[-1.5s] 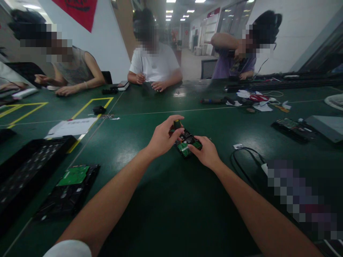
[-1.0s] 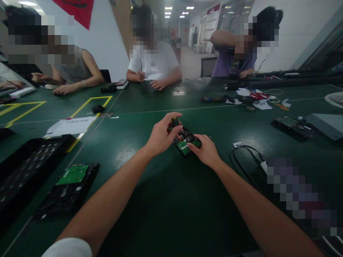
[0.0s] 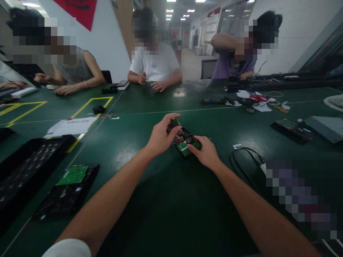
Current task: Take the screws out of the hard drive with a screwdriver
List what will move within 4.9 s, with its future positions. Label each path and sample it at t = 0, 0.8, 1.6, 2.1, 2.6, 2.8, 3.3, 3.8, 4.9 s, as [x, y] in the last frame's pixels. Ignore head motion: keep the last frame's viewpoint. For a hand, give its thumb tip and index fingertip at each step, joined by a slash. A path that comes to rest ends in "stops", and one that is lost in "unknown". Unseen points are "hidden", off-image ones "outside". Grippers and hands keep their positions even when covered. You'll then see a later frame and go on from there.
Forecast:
left hand: [179, 127]/[179, 115] [179, 128]/[179, 113] [181, 128]/[185, 115] [180, 120]/[176, 119] [180, 120]/[184, 120] [175, 118]/[179, 120] [179, 118]/[183, 122] [178, 120]/[181, 120] [179, 122]/[181, 124]

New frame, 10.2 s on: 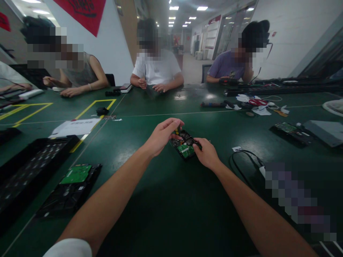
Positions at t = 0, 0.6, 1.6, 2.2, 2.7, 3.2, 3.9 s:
right hand: [195, 144]/[193, 139] [199, 142]/[200, 143] [198, 143]/[197, 147] stops

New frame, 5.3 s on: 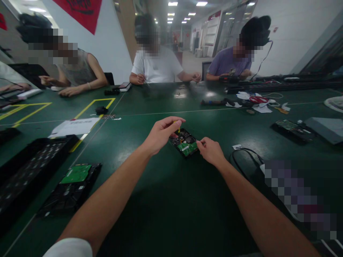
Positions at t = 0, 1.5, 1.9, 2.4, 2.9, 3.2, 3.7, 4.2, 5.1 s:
right hand: [198, 141]/[199, 146] [197, 141]/[199, 146] [196, 141]/[197, 145] [198, 139]/[198, 147] [196, 142]/[195, 143] [196, 141]/[195, 143] [198, 140]/[195, 144] [198, 140]/[195, 144] [195, 141]/[195, 137]

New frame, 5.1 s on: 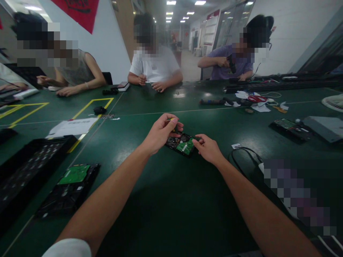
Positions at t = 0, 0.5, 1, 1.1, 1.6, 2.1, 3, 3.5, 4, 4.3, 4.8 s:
yellow and black screwdriver: [175, 126] [178, 128] [176, 126] [175, 126] [177, 129] [176, 130] [180, 129] [179, 132] stops
left hand: [179, 119]/[179, 120] [179, 121]/[182, 121] [181, 120]/[181, 124] [182, 121]/[183, 126] [180, 122]/[182, 121] [180, 121]/[182, 124] [181, 123]/[185, 124] [184, 124]/[186, 125] stops

